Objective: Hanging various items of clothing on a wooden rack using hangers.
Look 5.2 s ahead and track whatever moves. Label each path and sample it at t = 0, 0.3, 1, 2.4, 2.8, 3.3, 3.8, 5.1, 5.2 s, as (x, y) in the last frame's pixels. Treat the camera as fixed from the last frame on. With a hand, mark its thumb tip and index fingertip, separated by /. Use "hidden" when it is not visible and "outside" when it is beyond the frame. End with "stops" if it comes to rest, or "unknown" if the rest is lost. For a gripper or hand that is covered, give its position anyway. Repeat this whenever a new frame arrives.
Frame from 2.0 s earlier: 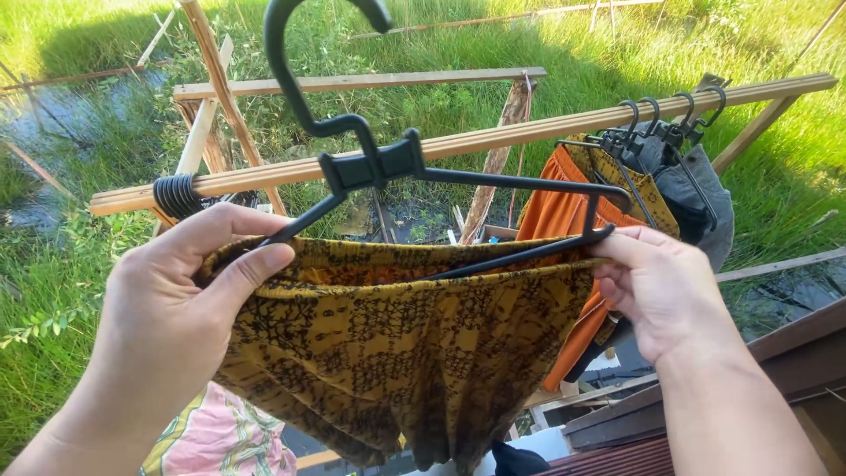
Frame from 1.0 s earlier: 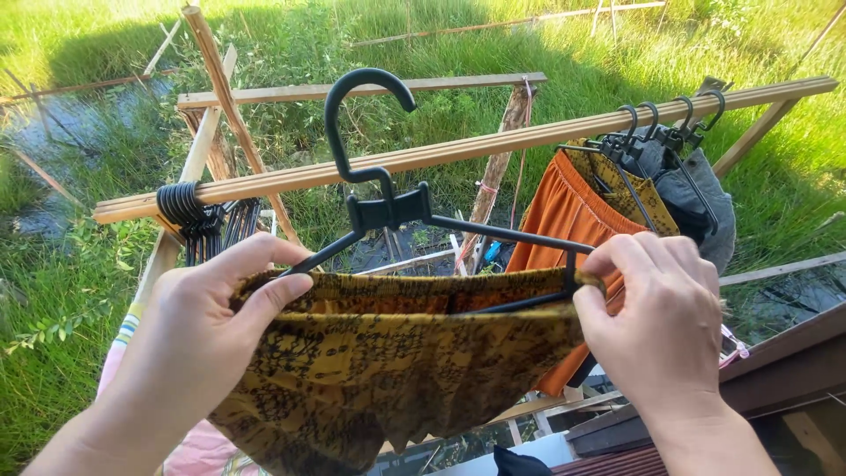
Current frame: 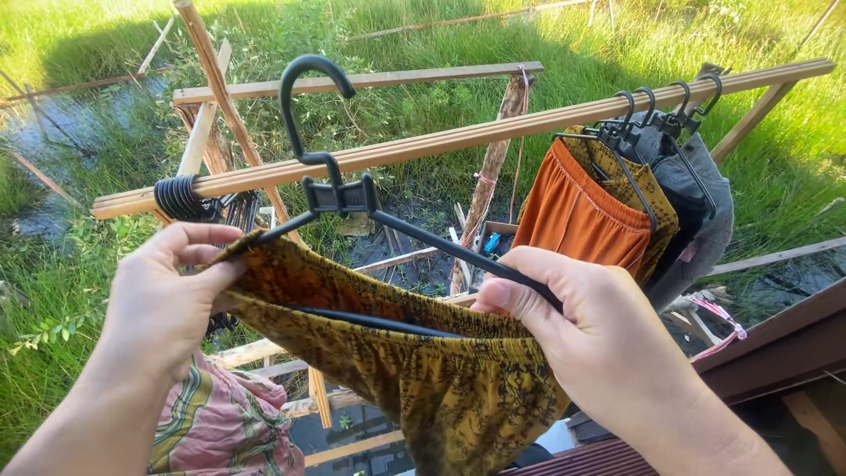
mustard patterned shorts: (423, 364) (412, 359) (380, 348) (398, 307) (370, 242) (352, 281) (388, 364) (420, 305) (422, 308)
black plastic hanger: (346, 231) (337, 227) (388, 176) (314, 127) (317, 25) (332, 56) (314, 202) (401, 185) (409, 182)
left hand: (243, 257)/(240, 239) (220, 233)/(226, 225) (151, 217)/(175, 214) (206, 180)/(214, 211) (91, 17)/(103, 83) (203, 137)/(227, 173) (349, 213)/(351, 218) (399, 180)/(397, 187) (407, 195)/(412, 207)
right hand: (491, 291)/(492, 293) (489, 294)/(473, 243) (527, 258)/(521, 218) (547, 123)/(524, 88) (580, 89)/(555, 93) (398, 216)/(483, 138) (380, 299)/(398, 279) (389, 207)/(400, 189) (386, 216)/(398, 205)

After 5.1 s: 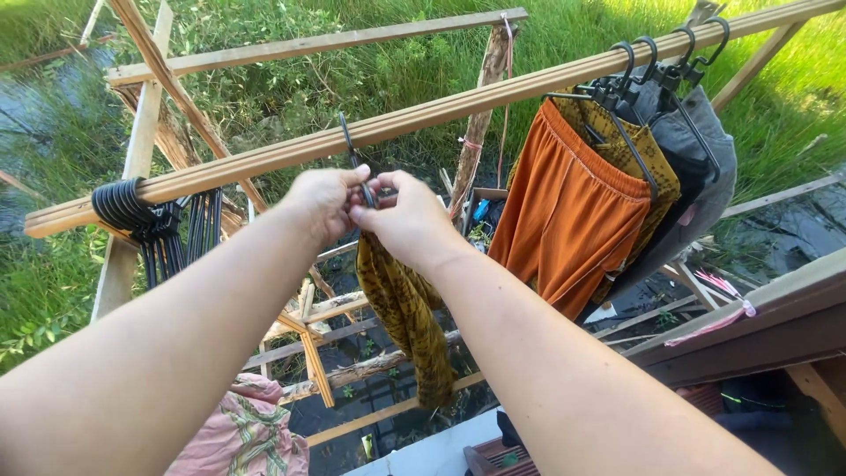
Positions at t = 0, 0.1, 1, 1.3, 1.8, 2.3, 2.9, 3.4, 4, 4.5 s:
mustard patterned shorts: (403, 311) (406, 311) (523, 256) (546, 246) (557, 235) (550, 234) (570, 263) stops
black plastic hanger: (362, 182) (372, 178) (550, 134) (569, 126) (572, 121) (574, 121) (593, 138) stops
left hand: (366, 167)/(365, 176) (378, 184)/(384, 197) (375, 261)/(399, 279) (397, 264)/(416, 282) (386, 285)/(400, 298) (390, 312)/(404, 320) (421, 340)/(435, 354) (425, 389)/(439, 401) outside outside
right hand: (354, 208)/(365, 183) (351, 217)/(367, 200) (565, 184)/(559, 198) (587, 178)/(584, 186) (599, 180)/(594, 190) (589, 221)/(613, 198) outside/(473, 472) outside outside outside/(638, 470)

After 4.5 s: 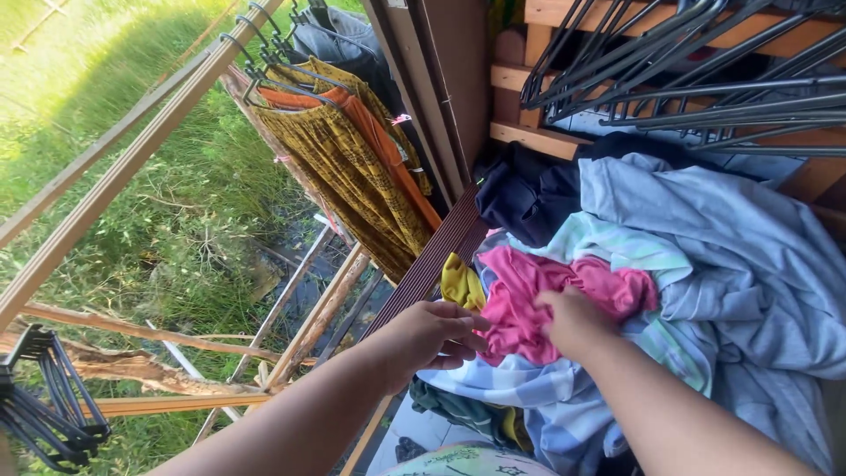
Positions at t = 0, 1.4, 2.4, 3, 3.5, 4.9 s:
pink shirt: (555, 297) (446, 208) (280, 289) (144, 278) (147, 287) (92, 352)
left hand: (471, 322)/(487, 328) (459, 241)/(462, 247) (182, 259)/(52, 201) outside/(65, 206) outside (42, 297)/(68, 265)
right hand: (543, 315)/(537, 288) (456, 215)/(450, 194) (314, 203)/(299, 199) (194, 206)/(210, 213) (294, 14)/(273, 31) outside/(10, 263)

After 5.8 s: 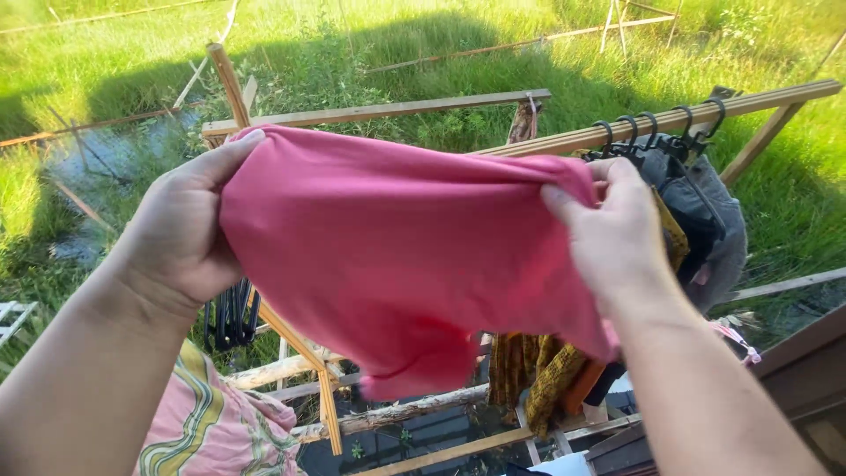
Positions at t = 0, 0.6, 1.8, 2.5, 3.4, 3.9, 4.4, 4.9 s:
pink shirt: (410, 245) (356, 293) (390, 288) (436, 329) (397, 390) (426, 377) (408, 377) (416, 366)
black plastic hanger: hidden hidden hidden hidden hidden (235, 268) (229, 261) (201, 251)
left hand: (254, 131)/(289, 136) (288, 111)/(307, 125) (246, 118)/(281, 161) (338, 324)/(332, 310) (301, 301)/(294, 308) (267, 327)/(256, 301) (248, 295)/(240, 267) (200, 264)/(201, 254)
right hand: (548, 187)/(569, 175) (396, 199)/(385, 176) (475, 169)/(439, 186) (426, 190)/(415, 188) (399, 318)/(382, 332) (401, 318)/(396, 323) (414, 322)/(407, 322) (409, 321)/(407, 310)

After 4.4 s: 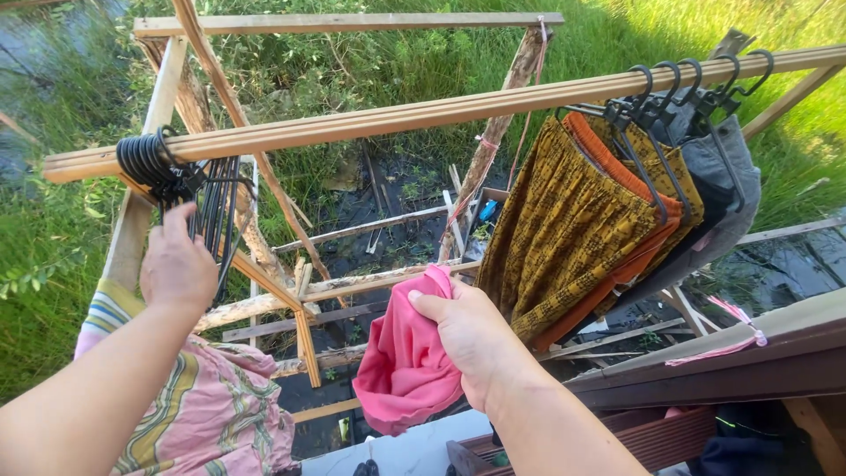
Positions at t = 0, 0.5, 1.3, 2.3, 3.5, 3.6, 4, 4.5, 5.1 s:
pink shirt: (407, 357) (417, 345) (472, 255) (423, 257) (340, 199) (282, 264) (322, 180) (227, 211) (250, 229)
black plastic hanger: (174, 198) (134, 185) (344, 291) (353, 277) (301, 162) (299, 167) (285, 142) hidden hidden
left hand: (202, 242)/(188, 208) (132, 206)/(133, 191) (207, 322)/(241, 292) (347, 295)/(357, 266) (783, 128)/outside (540, 242)/(495, 130) (312, 300)/(290, 247) (170, 204)/(179, 140) outside/(56, 93)
right hand: (415, 294)/(405, 291) (409, 293)/(405, 277) (474, 195)/(460, 170) (437, 210)/(470, 201) (194, 330)/(194, 300) (344, 86)/(348, 112) (69, 414)/(115, 365) (369, 132)/outside (521, 63)/(506, 44)

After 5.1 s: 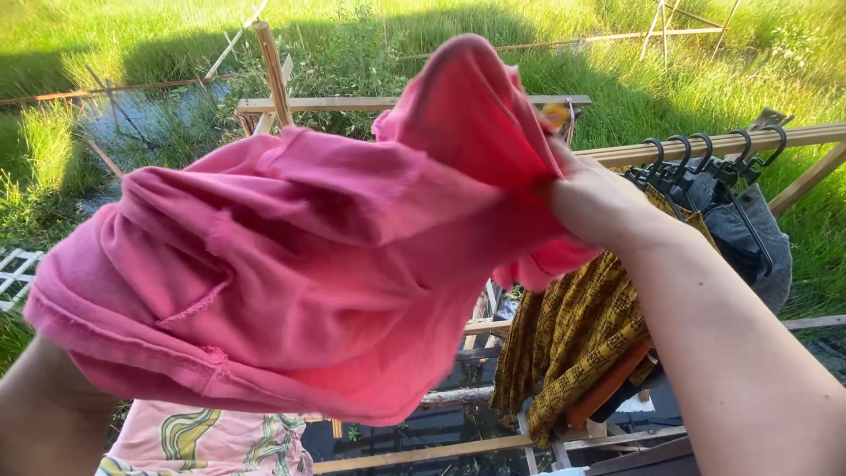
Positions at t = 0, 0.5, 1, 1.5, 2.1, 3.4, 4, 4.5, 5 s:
pink shirt: (324, 251) (334, 232) (390, 246) (407, 271) (318, 244) (466, 285) (409, 271) (404, 200) (424, 215)
black plastic hanger: hidden hidden hidden hidden hidden hidden (457, 162) (376, 68) (307, 40)
left hand: (186, 191)/(231, 160) (99, 240)/(141, 221) (182, 314)/(201, 303) (200, 338)/(212, 329) (160, 327)/(167, 323) (371, 260)/(379, 249) (352, 188)/(354, 193) (273, 137)/(290, 134) (228, 120)/(216, 125)
right hand: (526, 143)/(518, 129) (587, 161)/(557, 173) (589, 77)/(520, 93) (492, 96)/(434, 114) (569, 163)/(547, 157) (620, 66)/(606, 115) (432, 255)/(397, 208) (588, 152)/(650, 114) (721, 108)/(709, 125)

